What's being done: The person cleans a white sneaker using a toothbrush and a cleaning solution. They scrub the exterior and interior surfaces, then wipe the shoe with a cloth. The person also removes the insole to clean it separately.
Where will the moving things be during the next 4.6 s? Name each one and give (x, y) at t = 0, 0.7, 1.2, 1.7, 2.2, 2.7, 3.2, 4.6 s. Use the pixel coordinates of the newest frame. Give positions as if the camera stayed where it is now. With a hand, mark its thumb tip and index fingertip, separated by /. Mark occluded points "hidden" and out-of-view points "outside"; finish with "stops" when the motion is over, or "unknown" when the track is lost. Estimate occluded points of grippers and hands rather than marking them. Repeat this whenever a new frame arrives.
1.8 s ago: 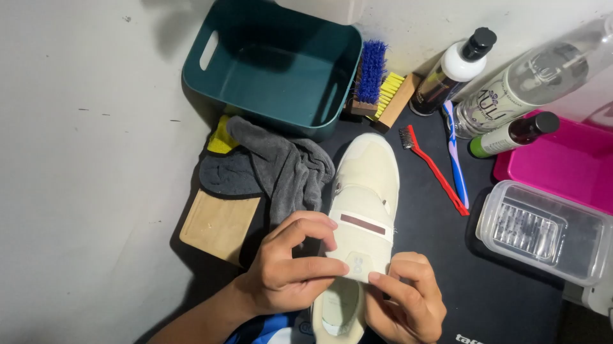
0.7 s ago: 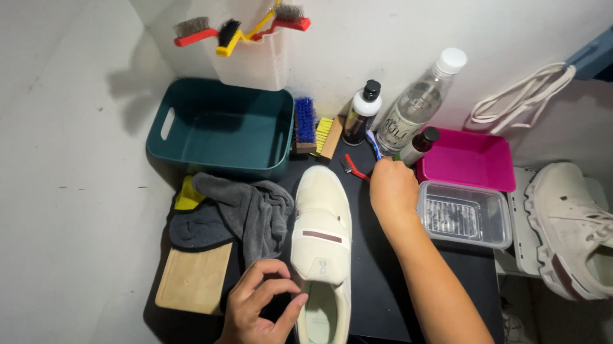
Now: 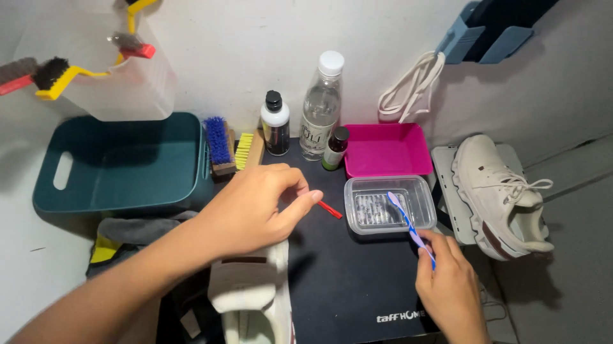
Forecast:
white unlaced sneaker: (253, 285) (253, 285) (253, 285) (253, 285) (253, 285) (249, 280) (253, 270) (265, 255)
blue and purple toothbrush: (414, 232) (420, 239) (427, 240) (423, 249) (411, 257) (298, 299) (292, 319) (286, 289)
clear plastic container: (389, 204) (395, 213) (397, 219) (393, 207) stops
left hand: (318, 195)/(297, 210) (370, 213)/(356, 213) (367, 219)/(352, 218) (369, 209)/(355, 211) (277, 228)/(275, 214) (216, 316)/(253, 301) (236, 278)/(261, 268) (227, 258)/(267, 233)
right hand: (425, 253)/(418, 234) (428, 254)/(431, 257) (444, 257)/(449, 259) (429, 262)/(428, 262) (410, 283)/(416, 258) (315, 328)/(311, 292) outside/(311, 298) (312, 338)/(300, 296)

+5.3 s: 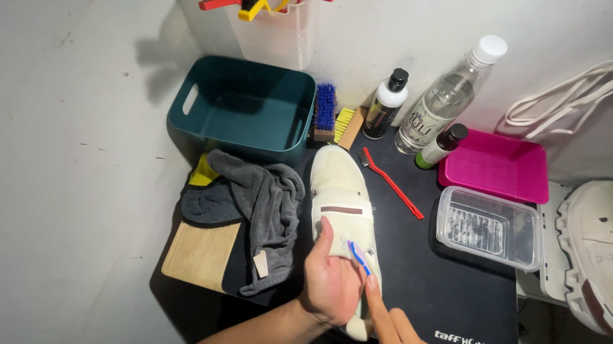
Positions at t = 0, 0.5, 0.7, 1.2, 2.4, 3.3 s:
blue and purple toothbrush: (363, 267) (364, 264) (358, 257) (357, 269) (353, 254) (370, 272)
left hand: (321, 218)/(362, 204) (322, 220)/(363, 204) (321, 220)/(360, 203) (326, 220)/(373, 210) (324, 215)/(382, 209) (324, 216)/(376, 203)

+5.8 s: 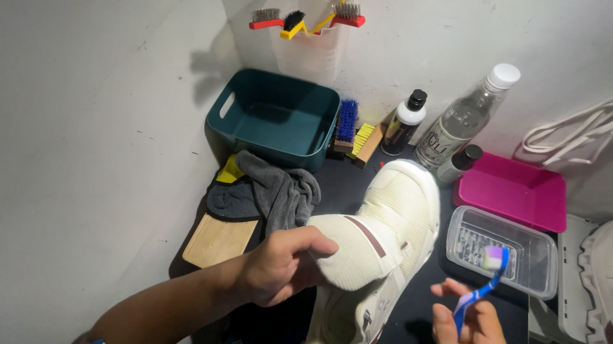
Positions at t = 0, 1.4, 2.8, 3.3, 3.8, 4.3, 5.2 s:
white unlaced sneaker: (374, 253) (399, 269) (424, 279) (392, 262) (393, 242) (369, 229) (368, 245)
blue and purple toothbrush: (482, 290) hidden hidden hidden (473, 316) (409, 235) (409, 233)
left hand: (330, 243)/(364, 242) (392, 270)/(391, 273) (448, 266)/(463, 259) (408, 244)/(414, 238) (416, 238)/(427, 223) (398, 230)/(406, 224) (386, 229)/(400, 232)

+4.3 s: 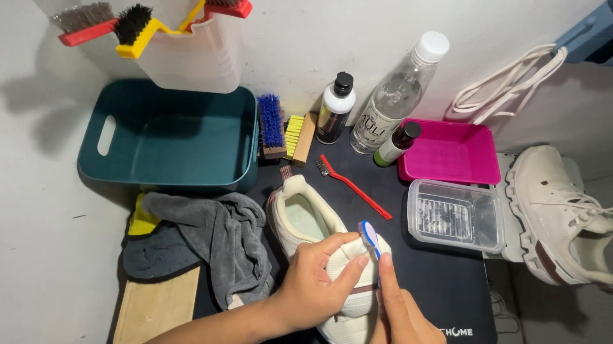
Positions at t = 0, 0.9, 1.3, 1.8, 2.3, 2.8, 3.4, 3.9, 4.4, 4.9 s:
white unlaced sneaker: (333, 263) (337, 288) (340, 286) (350, 282) (355, 272) (352, 267) (345, 268) stops
blue and purple toothbrush: (376, 250) (376, 253) (388, 268) (414, 282) (434, 298) (464, 314) (416, 277) (407, 270) (408, 269) (422, 283)
left hand: (365, 257)/(371, 242) (353, 267)/(368, 258) (353, 275)/(369, 253) (353, 272)/(368, 255) (377, 287)/(380, 272) (379, 294)/(386, 273) (368, 276)/(374, 264) (368, 277)/(373, 265) (367, 276)/(372, 264) (371, 283)/(375, 271)
right hand: (392, 291)/(386, 258) (402, 309)/(388, 267) (420, 325)/(400, 278) (423, 318)/(425, 285) (436, 324)/(445, 285) (498, 309)/(441, 321) (459, 259)/(435, 281) (441, 254)/(422, 276) (443, 258)/(424, 279) (457, 271)/(436, 285)

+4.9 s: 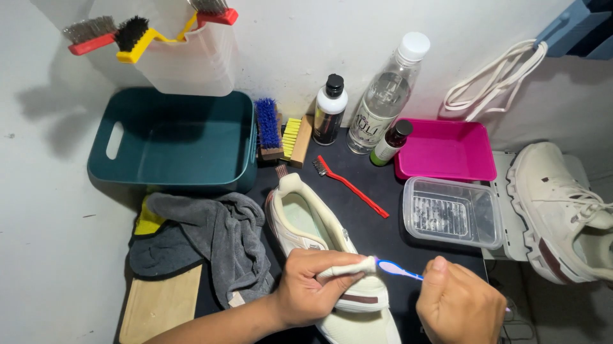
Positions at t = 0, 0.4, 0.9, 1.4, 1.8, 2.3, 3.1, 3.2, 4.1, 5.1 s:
white unlaced sneaker: (333, 263) (329, 263) (328, 263) (332, 264) (337, 269) (340, 272) (346, 276) (342, 275) (350, 287) (350, 276)
blue and purple toothbrush: (414, 276) (417, 282) (410, 283) (401, 270) (391, 280) (416, 250) (420, 259) (413, 264) (406, 262) (410, 268)
grey microfiber cloth: (225, 237) (225, 237) (225, 237) (225, 237) (225, 237) (225, 237) (225, 237) (225, 237) (316, 264) (303, 255)
left hand: (361, 274)/(364, 263) (360, 276)/(363, 263) (360, 277)/(365, 265) (359, 268)/(361, 255) (364, 280)/(372, 251) (371, 282)/(374, 246) (372, 285)/(366, 224) (369, 284)/(358, 220) (332, 343)/(343, 301) (309, 279)/(290, 290)
right hand: (447, 263)/(428, 278) (450, 266)/(430, 282) (438, 262)/(413, 282) (430, 259)/(411, 271) (412, 267)/(415, 288) (441, 240)/(444, 256) (439, 285)/(379, 256) (366, 285)/(366, 268) (361, 268)/(347, 263) (364, 269)/(354, 269)

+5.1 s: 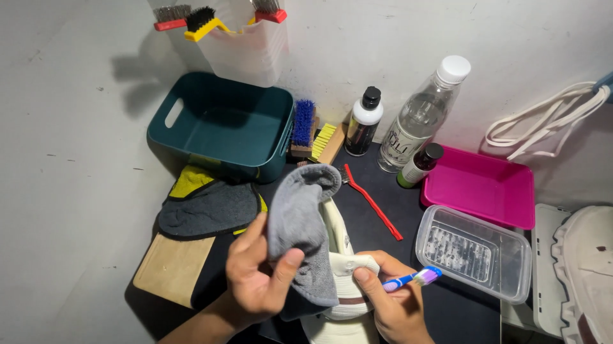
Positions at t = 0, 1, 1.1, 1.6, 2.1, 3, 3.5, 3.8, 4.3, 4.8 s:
white unlaced sneaker: (343, 272) (330, 263) (331, 263) (331, 261) (327, 263) (327, 261) (333, 263) stops
blue and purple toothbrush: (404, 281) (399, 285) (397, 290) (411, 286) (414, 281) (413, 288) (411, 267) (415, 262) (409, 268) (414, 259)
grey microfiber cloth: (302, 239) (322, 225) (315, 232) (264, 235) (219, 235) stops
left hand: (297, 254)/(279, 262) (349, 302)/(356, 266) (339, 277)/(337, 264) (227, 210)/(230, 234) (331, 273)/(334, 252) (343, 278)/(333, 269) (341, 254)/(340, 260) (345, 253)/(341, 262) (347, 241)/(319, 265) (333, 254)/(336, 240)
right hand: (357, 269)/(348, 268) (359, 277)/(351, 282) (348, 284)/(343, 290) (368, 276)/(356, 275) (368, 267)/(368, 244) (363, 281)/(359, 281) (367, 257)/(356, 261) (372, 252)/(357, 240) (369, 258)/(354, 235) (375, 249)/(367, 229)

